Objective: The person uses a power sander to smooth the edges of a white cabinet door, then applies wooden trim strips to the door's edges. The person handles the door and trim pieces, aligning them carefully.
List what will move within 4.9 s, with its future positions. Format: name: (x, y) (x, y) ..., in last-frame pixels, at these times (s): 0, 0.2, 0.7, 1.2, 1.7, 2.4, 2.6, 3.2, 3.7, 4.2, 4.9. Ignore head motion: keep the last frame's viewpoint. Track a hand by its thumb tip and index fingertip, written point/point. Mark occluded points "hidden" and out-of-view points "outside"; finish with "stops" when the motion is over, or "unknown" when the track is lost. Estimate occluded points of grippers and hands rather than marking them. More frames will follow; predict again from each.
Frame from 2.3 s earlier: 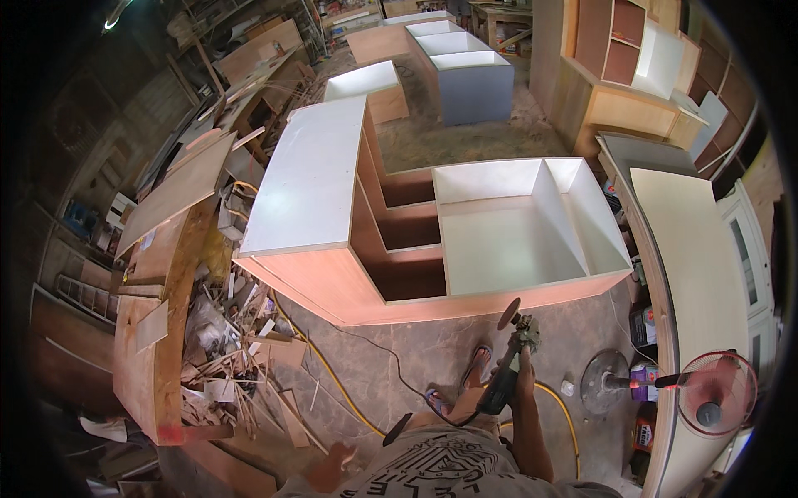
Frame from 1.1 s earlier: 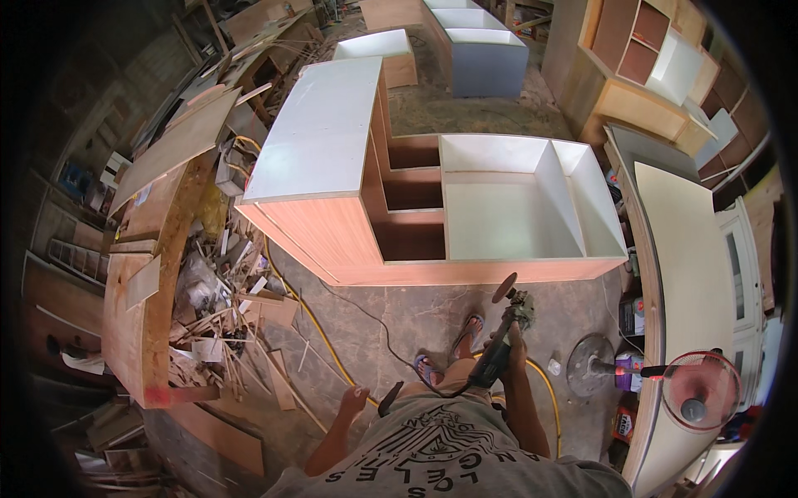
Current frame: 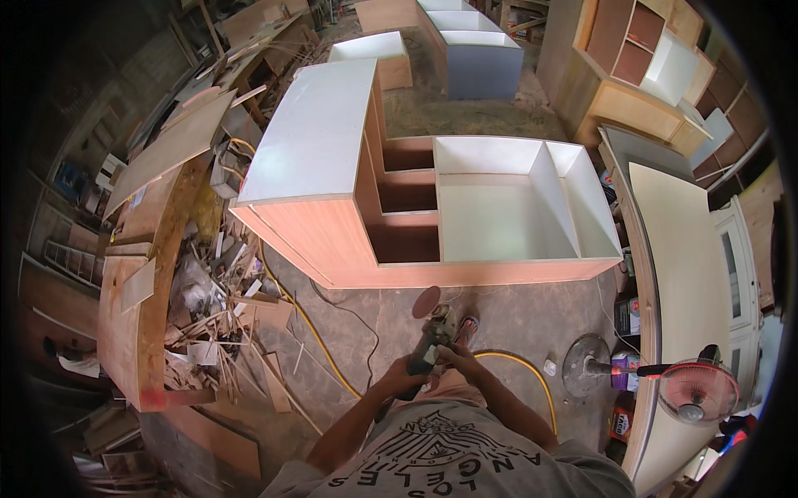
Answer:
corded power sander with round disc: (431, 339) (397, 353) (352, 391) (341, 397) (349, 396) (343, 396) (340, 403) (271, 382) (204, 333) (195, 274) (222, 180)
left hand: (429, 380)/(422, 363) (398, 392)/(389, 376) (365, 419)/(356, 413) (355, 427)/(349, 424) (369, 421)/(360, 418) (374, 410)/(365, 412) (371, 412)/(364, 417) (294, 394)/(288, 398) (217, 345)/(208, 348) (199, 291)/(196, 291) (216, 195)/(218, 195)
right hand: (440, 348)/(436, 352) (488, 352)/(486, 360) (498, 394)/(498, 400) (501, 395)/(502, 404) (508, 381)/(511, 389) (486, 288)/(496, 287) (428, 204)/(433, 186) (308, 193)/(309, 171) (297, 172)/(316, 157) (290, 168)/(319, 163) (283, 117)/(287, 114)

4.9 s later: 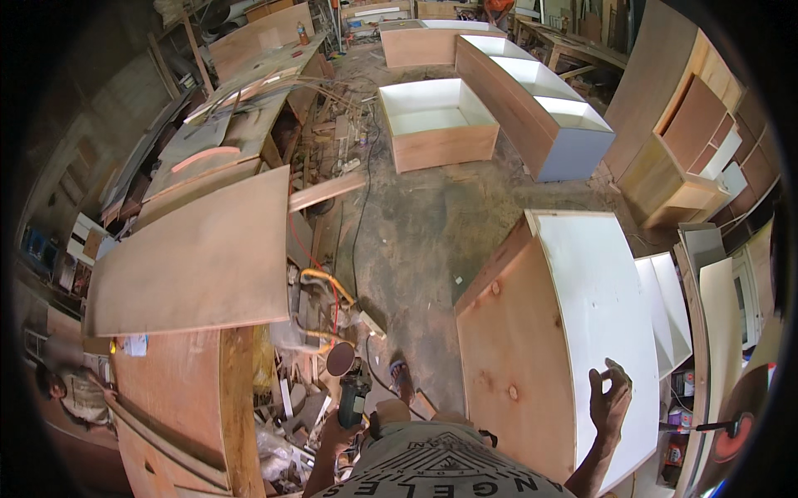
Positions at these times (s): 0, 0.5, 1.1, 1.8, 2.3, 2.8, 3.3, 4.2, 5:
corded power sander with round disc: (352, 390) (364, 279) (387, 181) (349, 69) (291, 30) (327, 36) (361, 38) (406, 19) (415, 26)
left hand: (367, 429)/(355, 417) (366, 312)/(358, 304) (392, 198)/(386, 197) (364, 77)/(355, 78) (303, 29)/(298, 33) (343, 39)/(332, 44) (375, 54)/(356, 59) (331, 121)/(328, 129) (343, 41)/(344, 47)
right hand: (597, 377)/(608, 375) (575, 277)/(582, 261) (544, 192)/(551, 184) (481, 155)/(489, 160) (441, 103)/(444, 103) (350, 27)/(338, 36) (361, 35)/(356, 43) (406, 19)/(404, 24) (413, 26)/(413, 30)

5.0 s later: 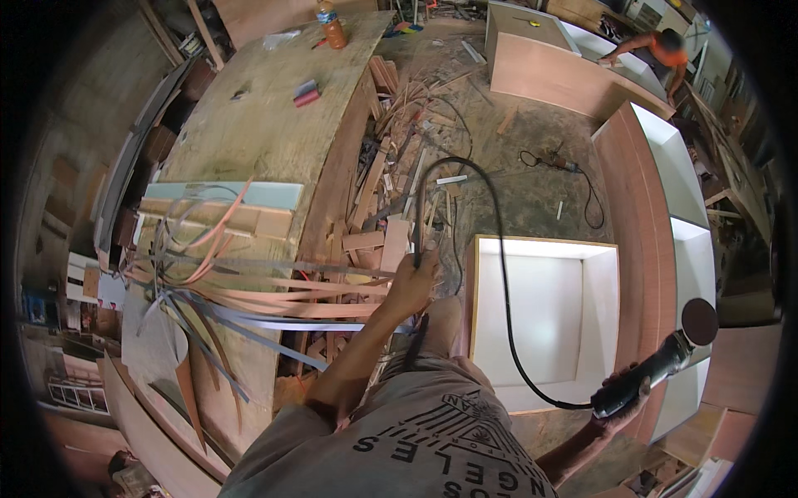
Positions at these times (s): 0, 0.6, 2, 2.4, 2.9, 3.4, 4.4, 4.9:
corded power sander with round disc: (651, 369) (634, 260) (386, 65) (314, 88) (301, 93) (321, 65) hidden hidden
left hand: (435, 246)/(433, 276) (404, 103)/(411, 115) (399, 61)/(399, 66) (335, 88)/(328, 100) (315, 98)/(307, 100) (351, 70)/(347, 73) (574, 52)/(582, 73) (545, 59)/(536, 62)
right hand: (648, 378)/(638, 363) (628, 263)/(617, 263) (419, 75)/(417, 80) (527, 131)/(529, 136) (517, 189)/(517, 197) (534, 186)/(527, 195) (574, 91)/(574, 93) (592, 33)/(605, 37)

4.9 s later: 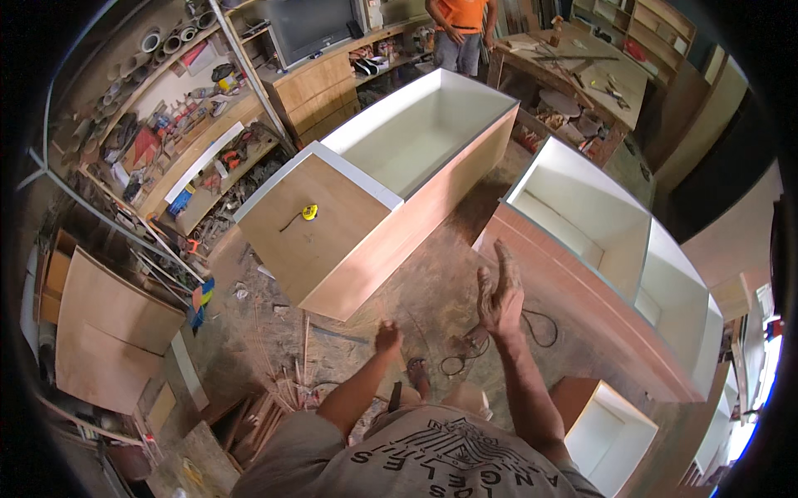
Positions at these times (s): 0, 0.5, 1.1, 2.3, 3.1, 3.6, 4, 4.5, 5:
thin flexible wooden trim strip: hidden hidden hidden hidden (571, 78) (571, 78) (569, 75) (581, 65) (595, 54)
left hand: (401, 320)/(390, 321) (329, 318)/(333, 321) (389, 252)/(388, 258) (419, 226)/(405, 232) (466, 136)/(465, 142) (543, 94)/(543, 97) (564, 89)/(563, 93) (564, 86)/(564, 91) (570, 85)/(566, 86)
right hand: (467, 286)/(486, 254) (544, 404)/(544, 408) (486, 367)/(489, 376) (543, 248)/(543, 250) (567, 168)/(565, 174) (576, 99)/(581, 98) (577, 99)/(580, 99) (588, 87)/(589, 87) (602, 80)/(602, 80)

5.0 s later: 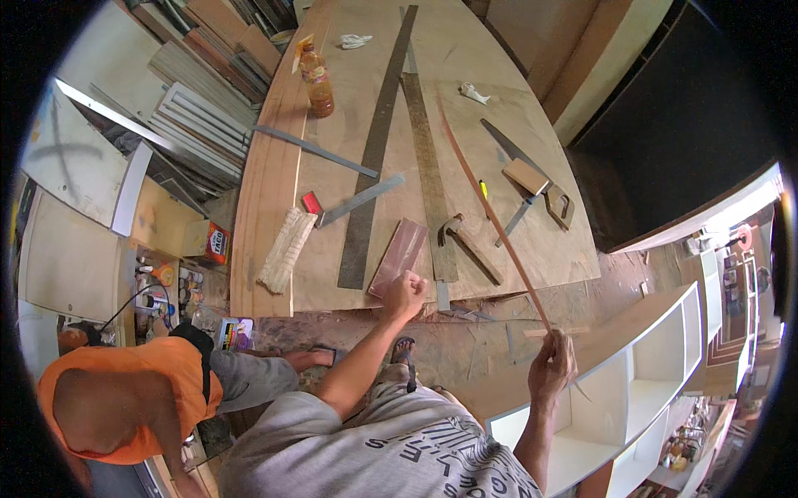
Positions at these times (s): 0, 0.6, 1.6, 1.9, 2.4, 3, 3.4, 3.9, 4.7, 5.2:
thin flexible wooden trim strip: (491, 214) (575, 297) (629, 425) outside outside outside outside outside outside outside
long wide brown wooden slat: (428, 172) (437, 170) (433, 86) (589, 116) (661, 487) outside outside outside outside (630, 491)
left hand: (426, 282)/(415, 281) (456, 277)/(433, 253) (504, 105)/(479, 101) (685, 256)/(672, 218) outside outside outside outside outside (638, 497)/(635, 493)
right hand: (551, 338)/(552, 335) (542, 406)/(540, 407) (563, 471)/(565, 469) outside outside outside outside outside outside outside

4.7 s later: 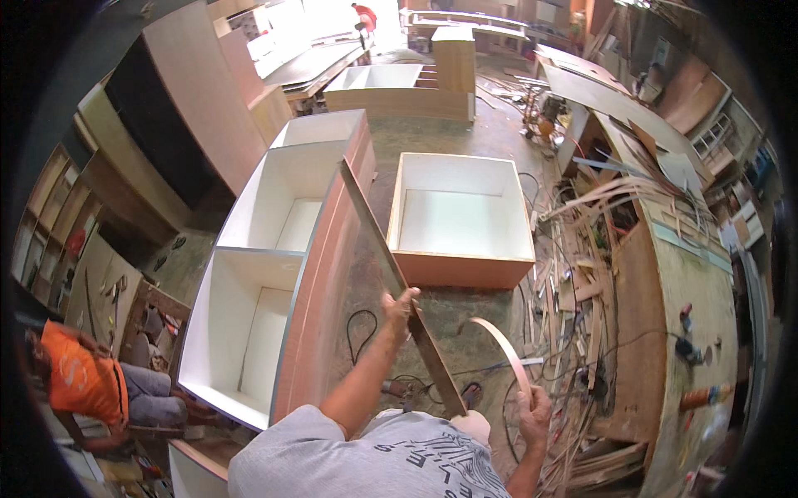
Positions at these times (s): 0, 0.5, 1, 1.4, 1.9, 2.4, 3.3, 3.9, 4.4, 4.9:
thin flexible wooden trim strip: (511, 354) (569, 246) (543, 154) (559, 148) (552, 154) (515, 128) (469, 120) (548, 192) (601, 179) (565, 191)
long wide brown wooden slat: (399, 286) (324, 281) (306, 236) (306, 213) (306, 193) (297, 209) (275, 213) (318, 166) (365, 155) (378, 158)
left hand: (413, 292)/(398, 293) (332, 269)/(325, 276) (312, 237)/(304, 239) (315, 217)/(308, 217) (318, 199)/(310, 199) (306, 214)/(294, 219) (281, 215)/(275, 218) (321, 172)/(316, 171) (371, 156)/(363, 157) (382, 168)/(372, 171)
right hand: (517, 392)/(520, 394) (584, 287)/(584, 283) (589, 216)/(588, 213) (579, 194)/(579, 193) (568, 200)/(567, 199) (556, 157)/(557, 159) (518, 135)/(518, 139) (576, 215)/(576, 212) (605, 240)/(603, 238) (577, 218)/(574, 213)

